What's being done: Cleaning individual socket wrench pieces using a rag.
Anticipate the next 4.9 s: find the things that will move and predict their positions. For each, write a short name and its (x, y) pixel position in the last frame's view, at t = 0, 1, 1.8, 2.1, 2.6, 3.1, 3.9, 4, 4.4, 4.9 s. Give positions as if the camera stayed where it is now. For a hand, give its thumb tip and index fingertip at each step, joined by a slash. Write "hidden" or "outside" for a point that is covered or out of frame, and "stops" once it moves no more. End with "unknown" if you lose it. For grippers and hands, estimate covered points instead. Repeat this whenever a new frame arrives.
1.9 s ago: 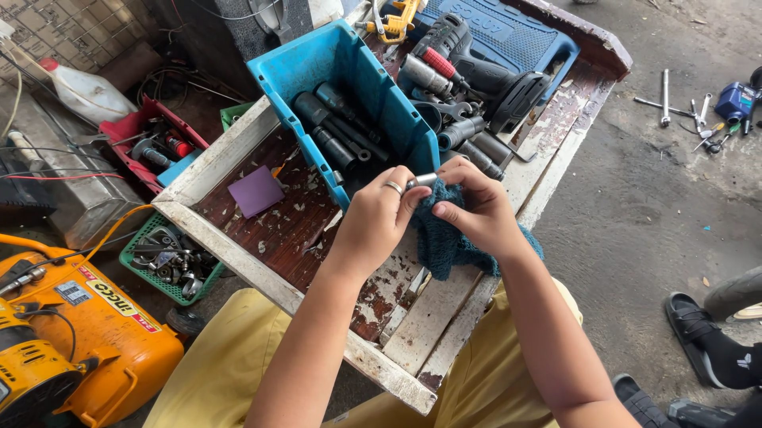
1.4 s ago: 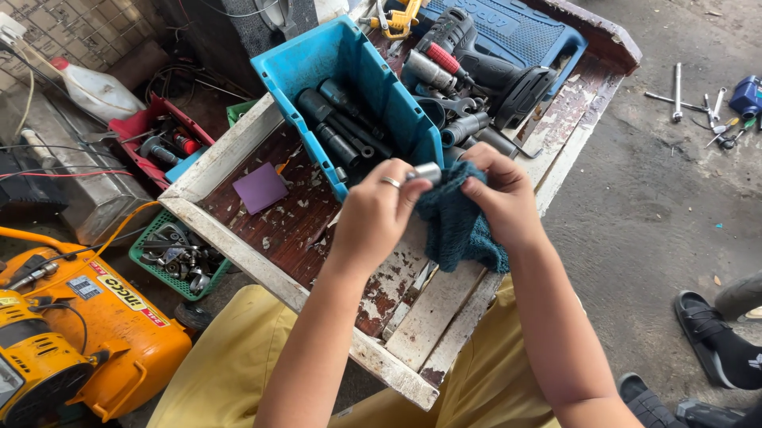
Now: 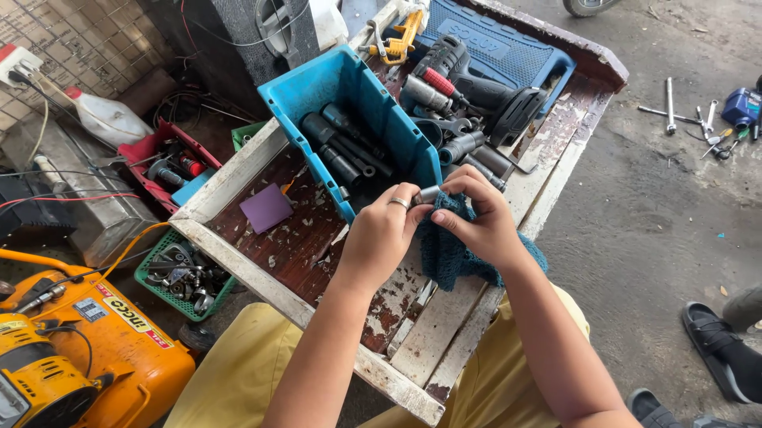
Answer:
teal knitted rag: (452, 250) (456, 244) (448, 241) (449, 243) (446, 244) (448, 246) (445, 241) (445, 243) (444, 244) (454, 223)
left hand: (432, 207)/(416, 198) (436, 204)/(421, 189) (430, 199)/(413, 187) (431, 200)/(412, 188) (429, 202)/(417, 187) (428, 205)/(418, 189) (420, 195)/(415, 174) (419, 195)/(414, 176) (425, 199)/(421, 183) (432, 195)/(426, 179)
right hand: (427, 212)/(438, 195) (450, 185)/(441, 194) (438, 198)/(437, 192) (437, 196)/(442, 193) (443, 194)/(438, 196) (438, 203)/(444, 204) (440, 208)/(433, 193) (440, 207)/(435, 190) (428, 205)/(433, 189) (472, 179)/(471, 174)

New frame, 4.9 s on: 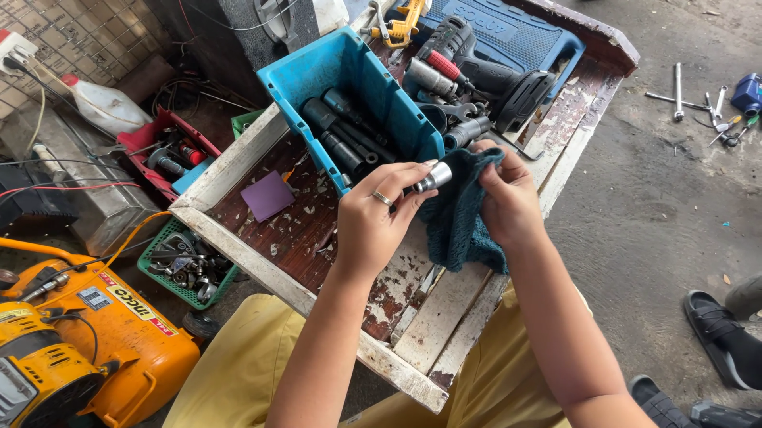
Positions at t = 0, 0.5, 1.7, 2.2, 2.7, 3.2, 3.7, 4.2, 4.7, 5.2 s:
teal knitted rag: (458, 214) (450, 235) (463, 229) (460, 229) (460, 230) (460, 211) (462, 221) (458, 202) (449, 228) (455, 217)
shiny chrome socket: (433, 177) (438, 190) (449, 179) (448, 176) (427, 183) (430, 173) (430, 173) (429, 171) (430, 175) (432, 179)
left hand: (437, 185)/(431, 168) (440, 188)/(443, 184) (436, 200)/(436, 178) (444, 197)/(424, 193) (435, 198)/(415, 197) (440, 186)/(422, 190) (435, 188)/(429, 185) (433, 183)/(427, 191) (428, 201)/(425, 190) (437, 191)/(426, 177)
right hand: (477, 168)/(476, 163) (442, 189)/(440, 171) (457, 178)/(446, 157) (459, 173)/(449, 155) (438, 186)/(439, 164) (486, 161)/(468, 155) (472, 164)/(454, 167) (495, 141)/(471, 147) (421, 189)/(431, 142) (467, 156)/(448, 178)

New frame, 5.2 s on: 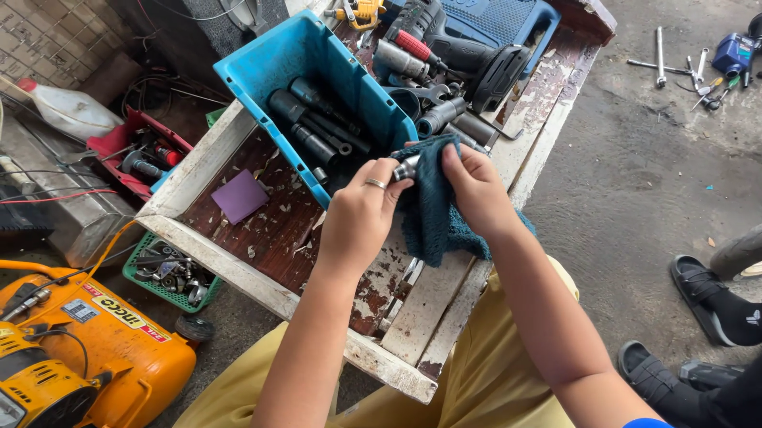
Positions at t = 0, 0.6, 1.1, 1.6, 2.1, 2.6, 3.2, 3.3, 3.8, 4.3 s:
teal knitted rag: (433, 204) (435, 207) (435, 219) (435, 220) (432, 222) (430, 217) (428, 219) (430, 218) stops
right hand: (441, 142)/(423, 165) (435, 149)/(437, 154) (410, 170)/(420, 149) (409, 172)/(418, 155) (410, 162)/(415, 158) (421, 155)/(425, 161) (414, 186)/(412, 162) (412, 189)/(408, 156) (413, 176)/(412, 161) (413, 167)/(421, 170)

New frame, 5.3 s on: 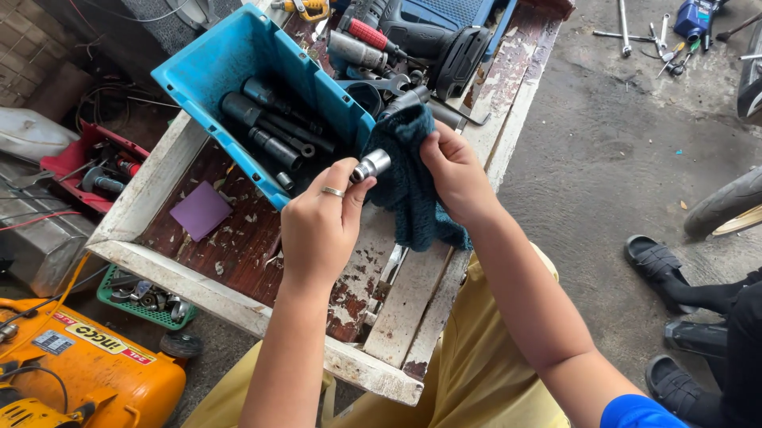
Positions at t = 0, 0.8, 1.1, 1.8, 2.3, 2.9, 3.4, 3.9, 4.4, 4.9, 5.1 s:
teal knitted rag: (412, 176) (444, 158) (433, 163) (512, 131) (484, 117) (474, 130) (453, 137) (448, 131) (464, 133) (441, 149) (437, 154)
left hand: (372, 178)/(359, 166) (348, 177)/(360, 199) (337, 174)/(349, 192) (267, 172)/(300, 189) (311, 117)/(314, 119) (298, 141)/(304, 140) (303, 143)/(310, 134) (317, 156)/(309, 143) (320, 148)/(319, 142) (381, 149)/(379, 113) (391, 153)/(390, 126)
right hand: (428, 134)/(403, 126) (465, 64)/(477, 74) (442, 89)/(445, 79) (589, 76)/(576, 66) (532, 86)/(505, 79) (521, 92)/(477, 85) (516, 97)/(466, 95) (509, 88)/(456, 100) (517, 86)/(448, 79) (495, 113)/(425, 92) (499, 115)/(434, 86)

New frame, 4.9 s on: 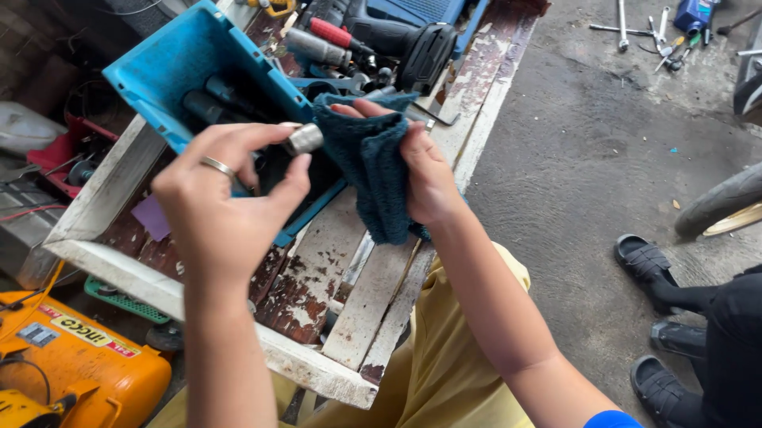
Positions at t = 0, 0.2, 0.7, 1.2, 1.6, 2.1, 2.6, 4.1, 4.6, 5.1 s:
teal knitted rag: (371, 160) (371, 164) (335, 195) (357, 202) (355, 198) (356, 196) (354, 196) (361, 197) stops
short steel socket: (304, 139) (311, 150) (323, 156) (332, 161) hidden hidden hidden (347, 151) (351, 135) (368, 144)
left hand: (297, 163)/(286, 128) (305, 167)/(294, 142) (332, 197)/(318, 179) (314, 182)/(295, 141) (310, 184)/(303, 161) (320, 185)/(301, 174) (293, 166)/(291, 150) (276, 159)/(284, 157) (277, 158)/(289, 150) (277, 159)/(289, 152)
right hand: (419, 125)/(357, 102) (426, 126)/(369, 95) (325, 195)/(302, 128) (329, 171)/(336, 139) (333, 173)/(346, 132) (333, 170)/(344, 127) (328, 171)/(337, 139) (361, 155)/(365, 134) (349, 153)/(353, 119) (380, 114)/(349, 140)

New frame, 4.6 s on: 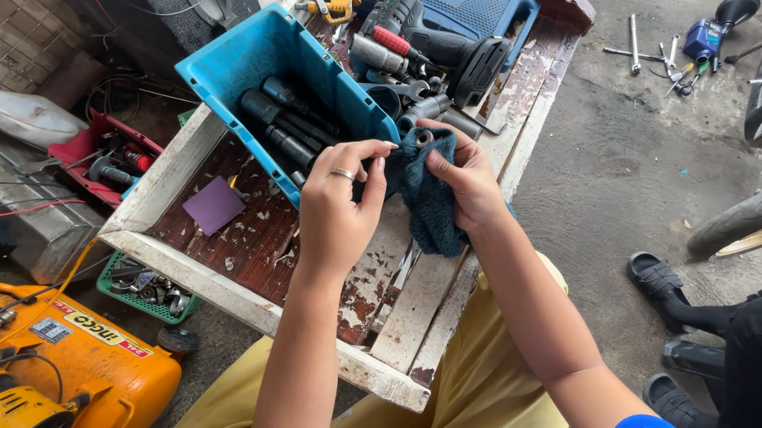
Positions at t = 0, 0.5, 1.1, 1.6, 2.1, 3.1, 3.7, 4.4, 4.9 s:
teal knitted rag: (429, 196) (432, 197) (435, 192) (433, 195) (436, 195) (441, 174) (437, 195) (436, 189) (452, 170)
short steel socket: (424, 138) (442, 147) (443, 125) hidden hidden (456, 145) hidden hidden hidden
right hand: (424, 155)/(424, 122) (458, 118)/(422, 143) (464, 125)/(438, 119) (430, 148)/(429, 124) (459, 121)/(432, 140) (493, 127)/(442, 90) (470, 123)/(435, 118) (460, 131)/(446, 116) (506, 111)/(483, 92)

